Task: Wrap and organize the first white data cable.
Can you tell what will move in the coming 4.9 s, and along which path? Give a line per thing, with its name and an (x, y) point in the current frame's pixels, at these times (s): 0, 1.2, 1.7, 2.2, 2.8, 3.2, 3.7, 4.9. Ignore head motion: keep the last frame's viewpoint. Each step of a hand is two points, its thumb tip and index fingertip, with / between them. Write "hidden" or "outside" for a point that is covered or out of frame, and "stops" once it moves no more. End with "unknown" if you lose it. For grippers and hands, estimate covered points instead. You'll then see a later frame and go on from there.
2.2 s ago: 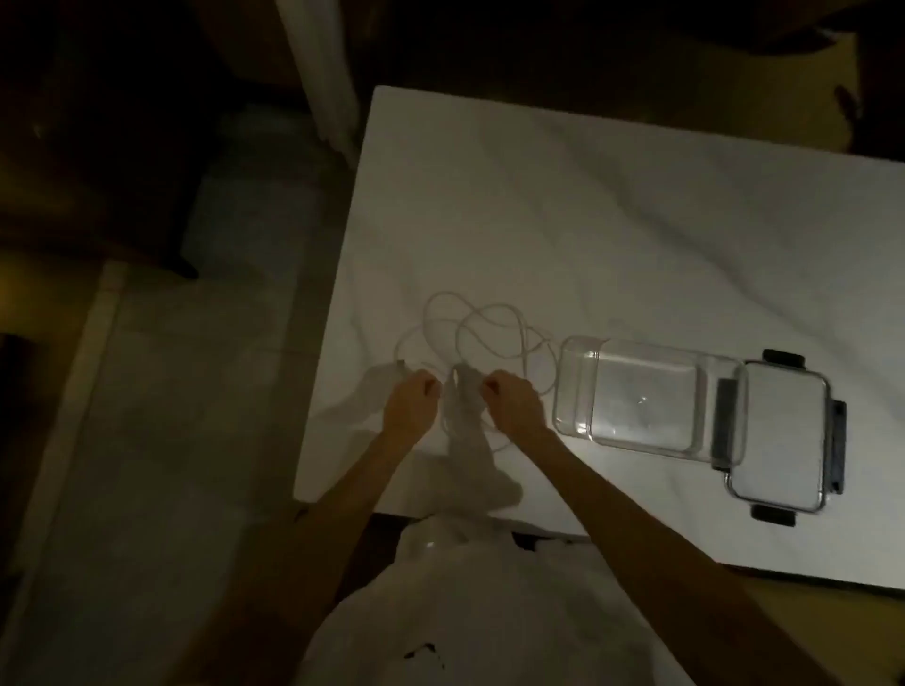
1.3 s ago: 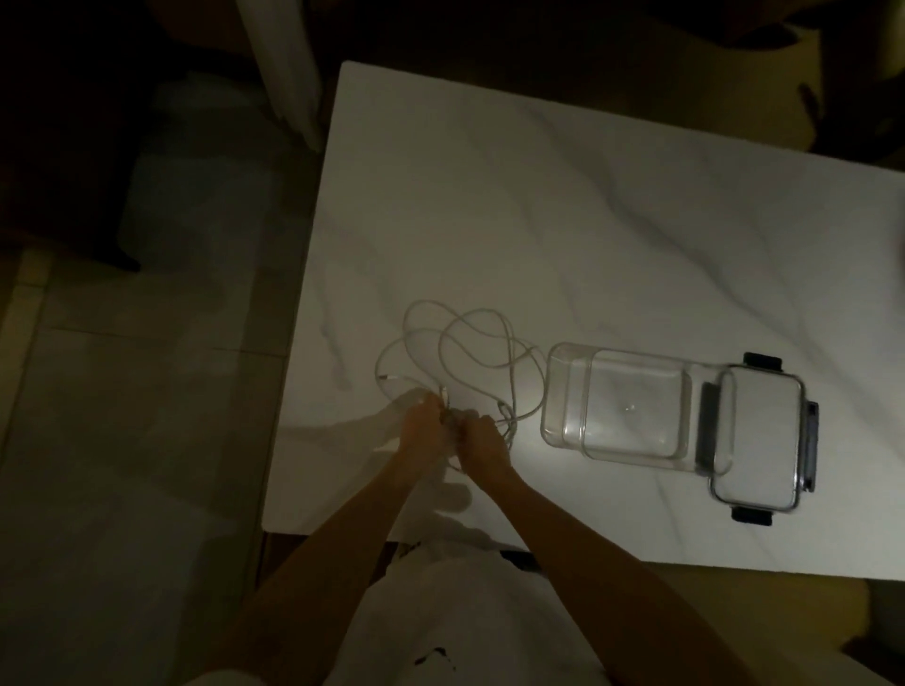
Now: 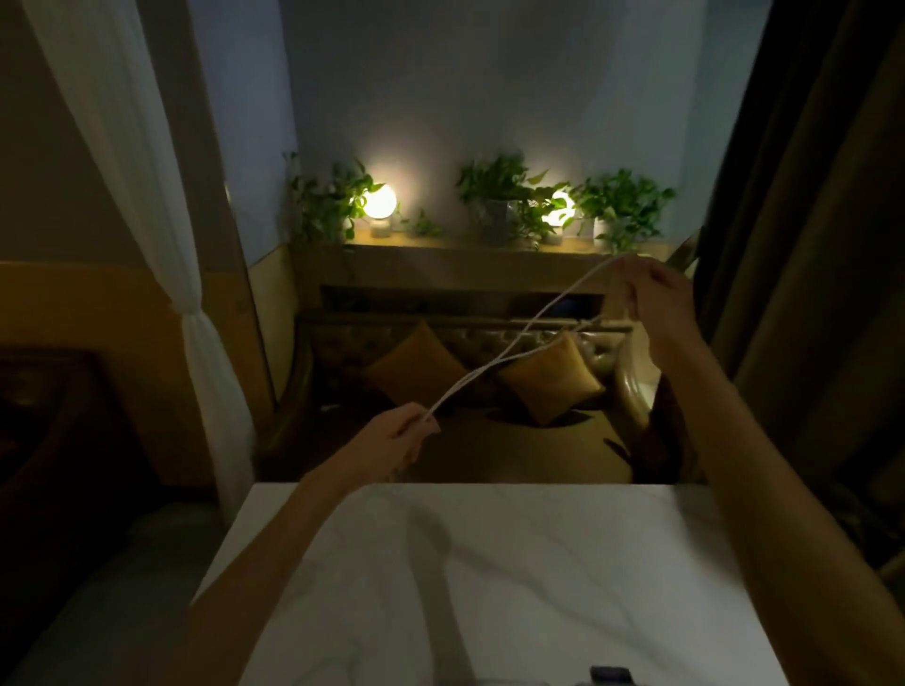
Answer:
white data cable: (506, 354) (554, 292) (586, 282) (574, 272) (567, 305) (542, 296) (566, 275) (553, 280)
left hand: (431, 421)/(440, 432) (512, 281)/(521, 312) (529, 266)/(540, 288) (559, 209)/(582, 205) (609, 219)/(633, 205) (562, 233)/(586, 220) (571, 215)/(609, 263) (528, 193)/(596, 254)
right hand: (632, 257)/(612, 271) (593, 308)/(588, 273) (589, 235)/(567, 246) (587, 300)/(591, 297) (550, 286)/(532, 286) (549, 304)/(533, 308) (607, 251)/(596, 233) (551, 254)/(548, 261)

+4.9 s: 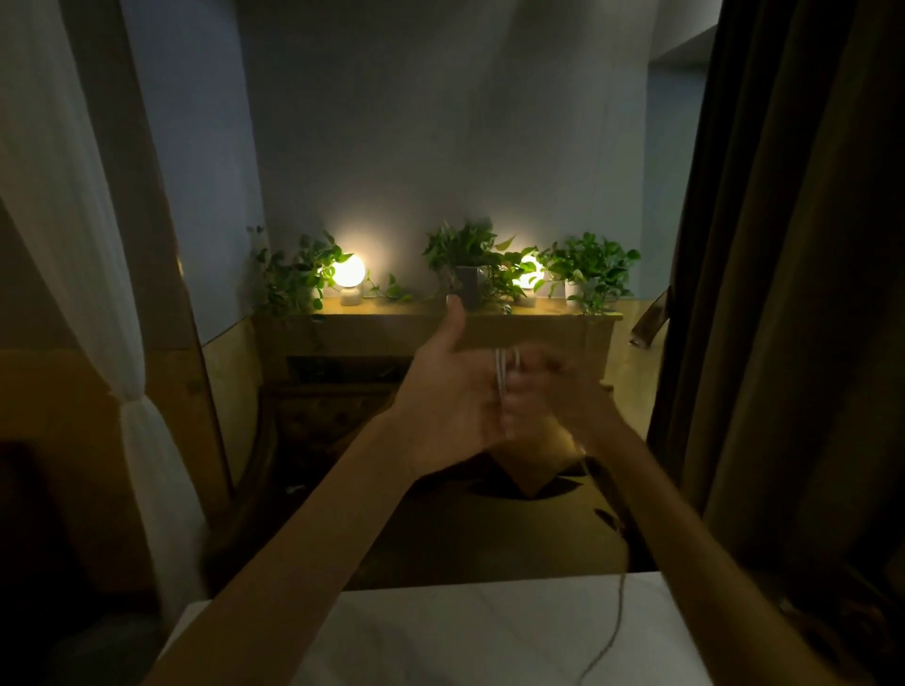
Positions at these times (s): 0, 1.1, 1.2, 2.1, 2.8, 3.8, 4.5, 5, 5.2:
white data cable: (505, 382) (499, 395) (500, 395) (485, 397) (466, 380) (519, 429) (503, 395) (518, 421) (519, 430)
left hand: (461, 295)/(542, 368) (469, 313)/(546, 379) (472, 314)/(555, 388) (459, 322)/(531, 383) (429, 300)/(503, 353) (503, 344)/(573, 416) (504, 322)/(540, 363) (529, 354)/(565, 421) (561, 413)/(566, 437)
right hand: (497, 357)/(494, 366) (521, 391)/(506, 379) (537, 378)/(528, 374) (530, 374)/(513, 363) (471, 449)/(455, 445) (543, 403)/(533, 400) (507, 442)/(489, 458) (549, 408)/(537, 400) (532, 406)/(546, 391)

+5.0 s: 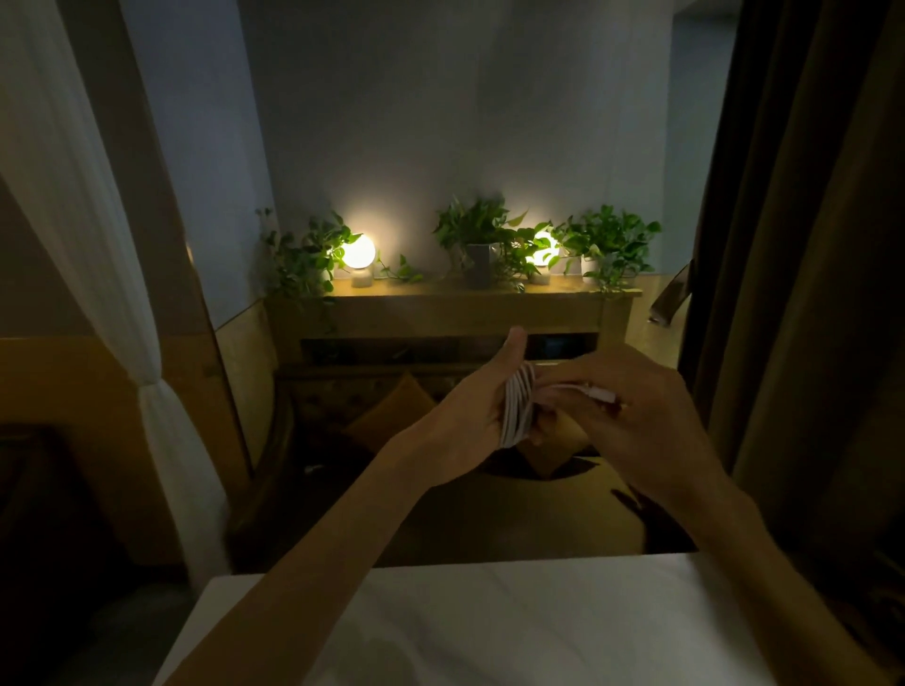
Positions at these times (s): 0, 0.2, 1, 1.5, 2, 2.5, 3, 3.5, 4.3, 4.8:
white data cable: (518, 405) (520, 414) (499, 401) (518, 398) (514, 403) (506, 400) (483, 429) (483, 427) (505, 412) (488, 422)
left hand: (530, 332)/(569, 404) (565, 396)/(570, 422) (539, 393)/(565, 417) (543, 419)/(555, 438) (540, 405)/(549, 428) (498, 364)/(532, 396) (493, 377)/(498, 402) (476, 385)/(491, 402) (504, 381)/(513, 391) (485, 376)/(511, 401)
right hand: (551, 390)/(539, 382) (533, 389)/(549, 372) (535, 378)/(493, 377) (521, 358)/(494, 395) (523, 366)/(520, 396) (530, 349)/(503, 365) (493, 383)/(475, 374) (493, 389)/(473, 385) (527, 395)/(516, 380) (497, 414)/(500, 403)

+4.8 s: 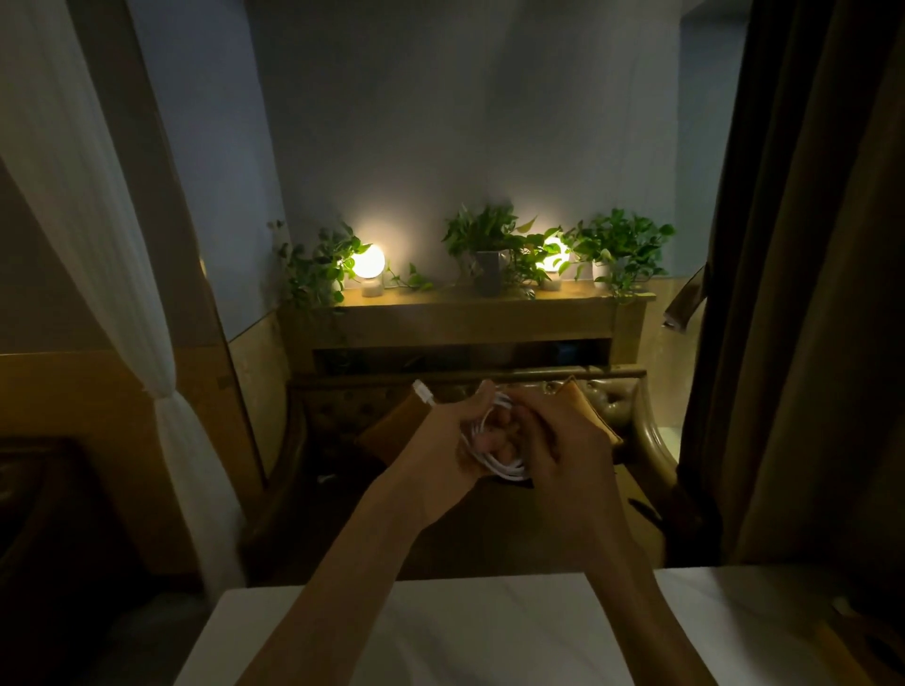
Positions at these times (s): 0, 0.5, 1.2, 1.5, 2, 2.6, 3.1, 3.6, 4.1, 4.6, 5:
white data cable: (496, 437) (494, 406) (511, 417) (492, 395) (511, 424) (507, 450) (491, 463) (483, 450) (486, 437) (505, 438) (511, 447)
left hand: (492, 389)/(519, 416) (465, 357)/(480, 392) (483, 375)/(500, 406) (453, 351)/(478, 388) (493, 355)/(552, 406) (508, 397)/(524, 433) (499, 403)/(518, 422) (490, 393)/(494, 391) (461, 387)/(474, 407) (473, 394)/(495, 401) (499, 420)/(507, 409)
right hand: (506, 428)/(509, 416) (553, 408)/(532, 389) (554, 382)/(543, 364) (545, 386)/(529, 382) (523, 378)/(519, 372) (524, 414)/(516, 365) (496, 412)/(469, 385) (543, 438)/(541, 405) (530, 403)/(515, 394) (530, 406)/(517, 388) (531, 412)/(512, 389)

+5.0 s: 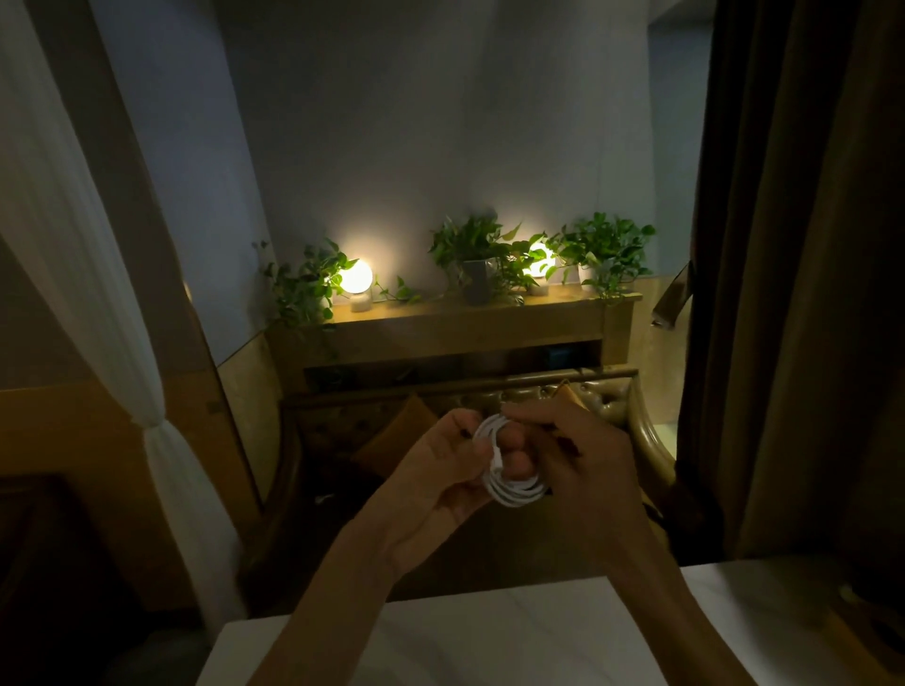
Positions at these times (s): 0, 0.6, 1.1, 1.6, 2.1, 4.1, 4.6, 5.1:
white data cable: (511, 463) (511, 463) (521, 456) (521, 447) (494, 470) (438, 479) (417, 494) (405, 484)
left hand: (497, 437)/(505, 423) (508, 442)/(525, 439) (486, 449)/(509, 443) (510, 432)/(526, 436) (472, 421)/(497, 442) (407, 430)/(427, 436) (398, 453)/(411, 461) (387, 436)/(401, 439)
right hand: (529, 426)/(508, 403) (530, 430)/(522, 414) (547, 419)/(540, 408) (560, 406)/(560, 398) (527, 416)/(522, 413) (423, 526)/(437, 470) (439, 459)/(434, 454) (398, 488)/(404, 448)

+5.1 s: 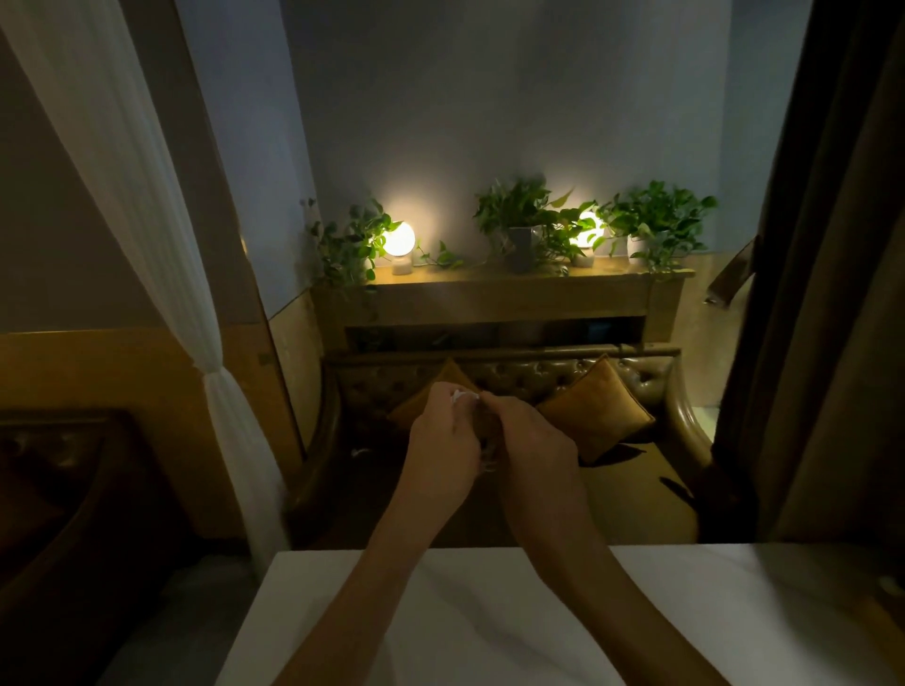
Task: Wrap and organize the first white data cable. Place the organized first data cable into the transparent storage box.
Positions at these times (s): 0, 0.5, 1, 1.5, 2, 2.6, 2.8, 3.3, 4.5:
white data cable: (481, 431) (488, 404) (478, 413) (482, 420) (499, 424) (501, 458) (512, 449) (515, 444) outside
left hand: (469, 385)/(480, 389) (465, 359)/(475, 355) (463, 370)/(469, 363) (466, 377)/(474, 368) (475, 379)/(491, 388) (490, 427)/(510, 404) (482, 439)/(506, 413) (464, 447)/(483, 423) outside
right hand: (472, 435)/(476, 399) (504, 395)/(519, 373) (505, 401)/(505, 394) (496, 430)/(496, 399) (534, 412)/(526, 391) (498, 443)/(483, 427) (505, 430)/(500, 424) (517, 427)/(503, 429) outside

